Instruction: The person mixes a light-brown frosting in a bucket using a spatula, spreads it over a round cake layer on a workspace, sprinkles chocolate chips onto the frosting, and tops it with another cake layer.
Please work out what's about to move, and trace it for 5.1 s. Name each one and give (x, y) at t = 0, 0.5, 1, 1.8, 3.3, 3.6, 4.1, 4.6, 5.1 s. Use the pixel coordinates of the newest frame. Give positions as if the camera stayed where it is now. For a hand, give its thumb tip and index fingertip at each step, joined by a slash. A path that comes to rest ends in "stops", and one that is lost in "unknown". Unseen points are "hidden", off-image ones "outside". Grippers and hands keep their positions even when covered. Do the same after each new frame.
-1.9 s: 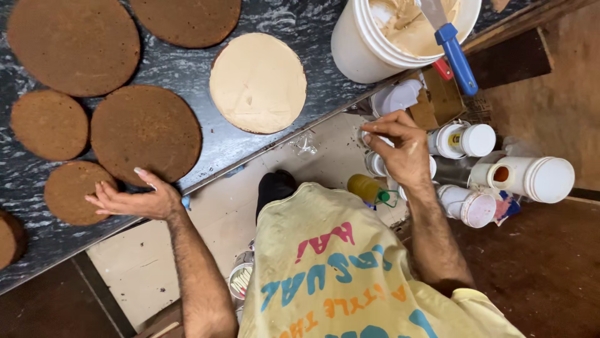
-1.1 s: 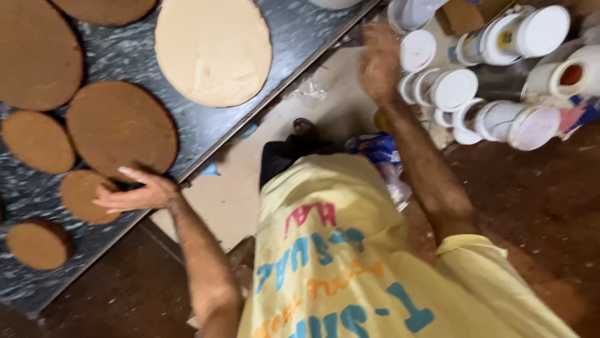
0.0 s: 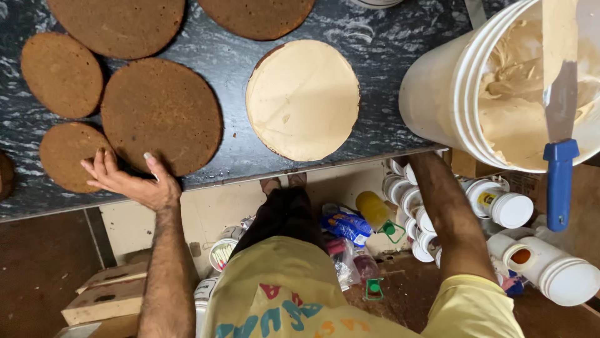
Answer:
handful of chocolate chips: hidden hidden (424, 174) (285, 145) (257, 136) (292, 98) (322, 149) (316, 148) (318, 161)
left hand: (148, 154)/(104, 152) (147, 155)/(107, 153) (124, 161)/(77, 162) (262, 198)/(248, 176) (257, 178)/(252, 160) (257, 176)/(253, 161) (255, 183)/(250, 162) stops
right hand: (393, 104)/(389, 108) (427, 110)/(409, 104) (435, 163)/(430, 161) (307, 130)/(304, 128) (266, 112)/(261, 110) (311, 70)/(306, 73) (347, 137)/(341, 133) (338, 128)/(334, 126) (345, 146)/(337, 142)

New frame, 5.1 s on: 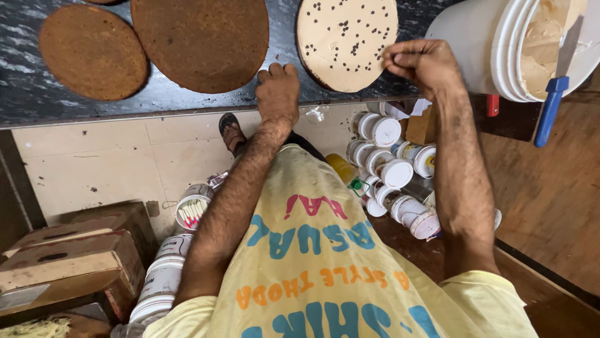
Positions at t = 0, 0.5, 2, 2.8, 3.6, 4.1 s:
handful of chocolate chips: (386, 59) (356, 75) (387, 2) (350, 69) (333, 43) (333, 43)
left hand: (284, 101)/(285, 77) (284, 95)/(284, 74) (281, 102)/(280, 76) (279, 101)/(280, 75) (286, 107)/(281, 77) (284, 116)/(278, 82)
right hand: (399, 55)/(392, 50) (359, 76)/(354, 71) outside (362, 65)/(352, 64) (433, 38)/(423, 10) (406, 128)/(403, 122)

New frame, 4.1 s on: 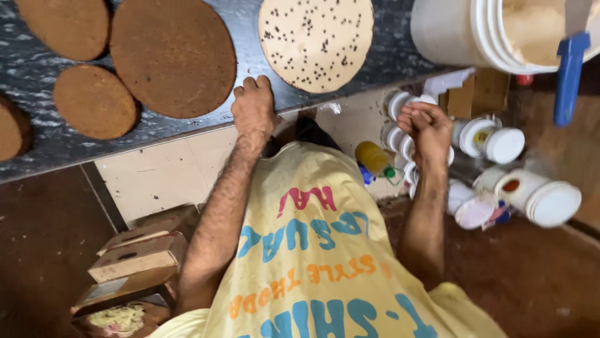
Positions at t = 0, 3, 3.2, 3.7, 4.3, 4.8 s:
left hand: (277, 119)/(263, 87) outside (263, 10)/outside (263, 24)/(242, 17) (268, 25)/(230, 6) outside
right hand: (410, 112)/(407, 106) outside outside outside outside (308, 49)/(313, 9)

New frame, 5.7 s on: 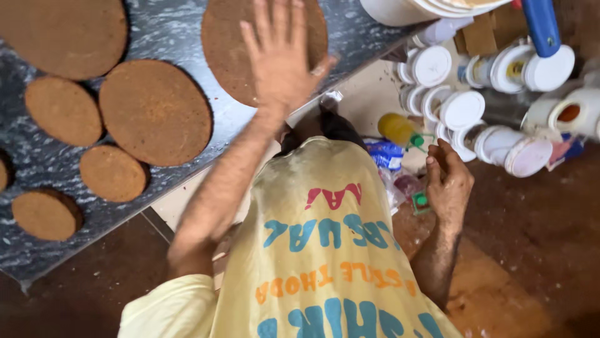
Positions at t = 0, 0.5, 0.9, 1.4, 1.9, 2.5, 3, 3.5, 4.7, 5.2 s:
round brown cake layer: (262, 39) (281, 45) (264, 51) (268, 52) (266, 52) (273, 52) (276, 49) (268, 52) (273, 37) (290, 59)
left hand: (333, 59)/(292, 3) (330, 87)/(308, 41) (296, 89)/(245, 55) (248, 86)/(218, 86) (243, 80)/(225, 80) (245, 81)/(234, 71) (227, 77)/(222, 62) (202, 64)/(209, 56) (217, 3)/outside (270, 70)/(233, 44)
right hand: (432, 157)/(443, 139) (390, 104)/(387, 85) (334, 32)/(336, 12) (309, 30)/(317, 21) (283, 31)/(283, 11) (286, 29)/(284, 4) (300, 1)/outside outside (341, 93)/(354, 74) (337, 60)/(341, 22)

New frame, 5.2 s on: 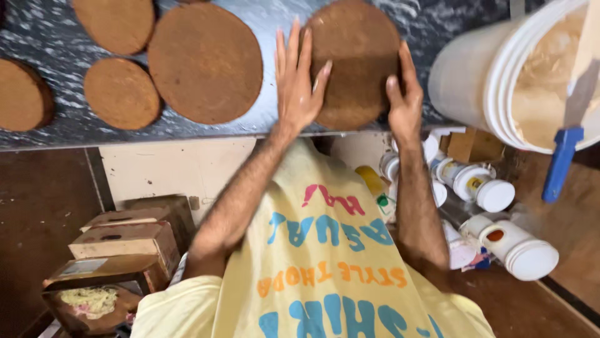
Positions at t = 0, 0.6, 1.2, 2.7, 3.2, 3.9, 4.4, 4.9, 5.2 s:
round brown cake layer: (351, 64) (339, 62) (337, 68) (323, 49) stops
blue-handled metal spatula: (577, 101) (577, 101) (577, 101) outside (530, 185) (502, 207) (389, 136) (341, 116) (347, 107)
white bucket of light-brown frosting: (520, 75) (520, 75) (520, 75) (552, 84) (550, 127) (546, 83) (500, 68) stops
left hand: (327, 67)/(306, 30) (300, 40)/(270, 10) (359, 129)/(364, 78) (546, 74)/(575, 25) (505, 133)/(535, 84) (473, 11)/(451, 12) (289, 126)/(288, 113) (235, 134)/(230, 125) (250, 133)/(236, 124)
right hand: (390, 80)/(407, 47) (414, 94)/(422, 74) (386, 91)/(397, 65) (563, 245)/(591, 220) (483, 200)/(482, 174) (463, 227)/(454, 200) (396, 165)/(396, 144) (358, 127)/(351, 104) (365, 124)/(358, 99)

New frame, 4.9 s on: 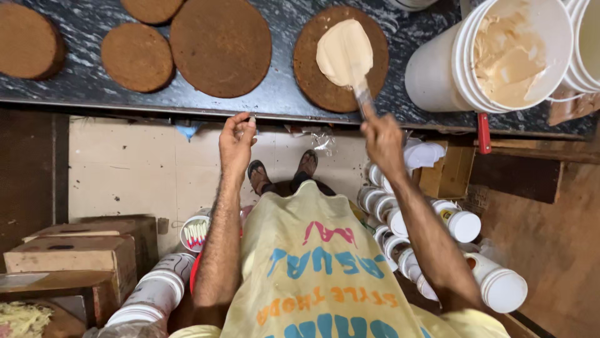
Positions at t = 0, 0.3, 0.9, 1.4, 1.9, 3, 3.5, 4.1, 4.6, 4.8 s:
blue-handled metal spatula: (363, 97) (367, 92) (339, 111) (353, 114) (398, 78) (353, 116) (358, 114) (366, 84) (383, 106) (394, 92)
left hand: (251, 123)/(246, 116) (265, 125)/(253, 115) (273, 120)/(263, 108) (281, 128)/(264, 107) (281, 122)/(263, 104) (278, 125)/(259, 107) stops
right hand: (365, 126)/(362, 103) (371, 124)/(367, 100) (356, 144)/(354, 124) (366, 152)/(366, 125) (385, 111)/(393, 88) (361, 153)/(363, 130) (364, 150)/(366, 127) (373, 115)/(377, 92) (392, 142)/(389, 121) (394, 131)/(396, 111)

